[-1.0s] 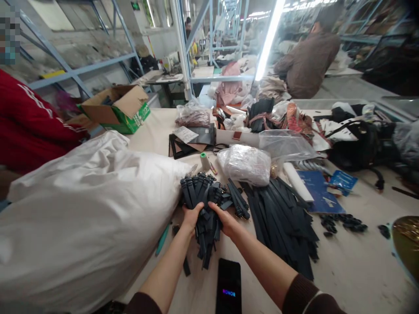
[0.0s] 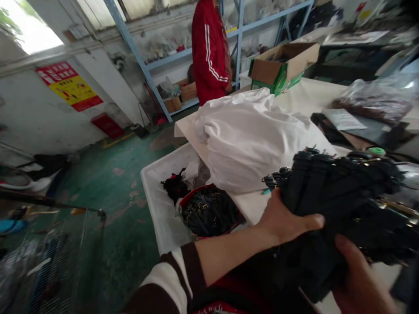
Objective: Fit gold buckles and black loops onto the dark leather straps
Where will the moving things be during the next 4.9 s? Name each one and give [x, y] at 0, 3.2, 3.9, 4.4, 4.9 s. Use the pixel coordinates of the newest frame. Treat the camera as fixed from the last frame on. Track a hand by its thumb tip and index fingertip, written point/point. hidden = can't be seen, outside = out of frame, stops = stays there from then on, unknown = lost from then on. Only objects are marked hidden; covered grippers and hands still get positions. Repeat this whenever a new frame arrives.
large bundle of buckled dark straps: [337, 209] [204, 205] [200, 203] stops
left hand: [329, 224]/[293, 193] [225, 196]/[228, 198] [201, 185]/[206, 186] [188, 194]/[192, 191] [187, 193]/[192, 187]
right hand: [319, 239]/[320, 227] [224, 203]/[229, 200] [217, 204]/[223, 201] [206, 202]/[216, 198] [205, 204]/[216, 201]

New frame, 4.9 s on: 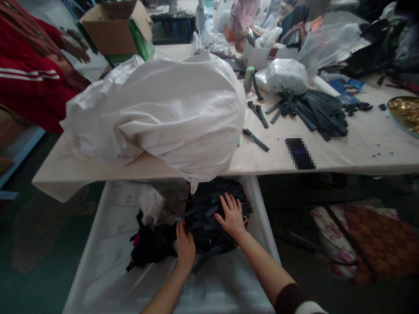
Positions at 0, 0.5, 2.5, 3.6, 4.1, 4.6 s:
small bunch of buckled dark straps: [258, 113] [258, 113] [258, 113] [255, 102] [288, 98] [296, 105]
pile of plain dark leather straps: [321, 112] [321, 112] [321, 112] [311, 117] [317, 115] [321, 108]
left hand: [188, 234]/[183, 222] [214, 248]/[226, 240] [292, 183]/[299, 172] [265, 103]/[258, 105] [302, 96]/[290, 98] [308, 93]/[303, 98]
right hand: [218, 215]/[222, 198] [224, 198]/[228, 188] [347, 161]/[338, 150] [320, 85]/[325, 84] [324, 84]/[323, 88] [345, 91]/[340, 90]

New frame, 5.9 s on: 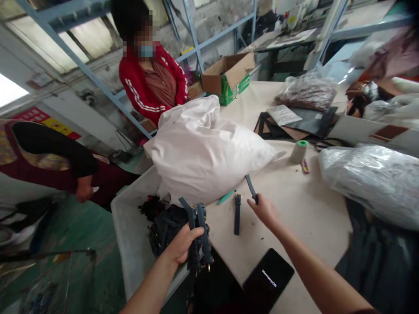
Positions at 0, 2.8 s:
large bundle of buckled dark straps: [168, 230] [151, 233]
left hand: [205, 230]/[205, 227] [154, 235]/[154, 231]
right hand: [250, 199]/[255, 199] [188, 223]/[196, 216]

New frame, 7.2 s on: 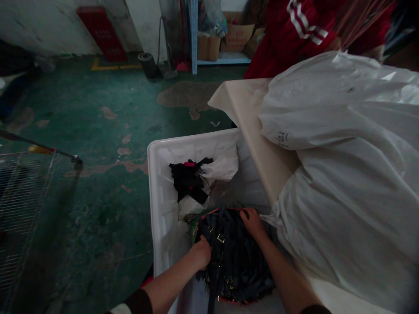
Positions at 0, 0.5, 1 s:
right hand: [242, 211]/[241, 209] [235, 217]/[234, 215] [242, 223]/[240, 217]

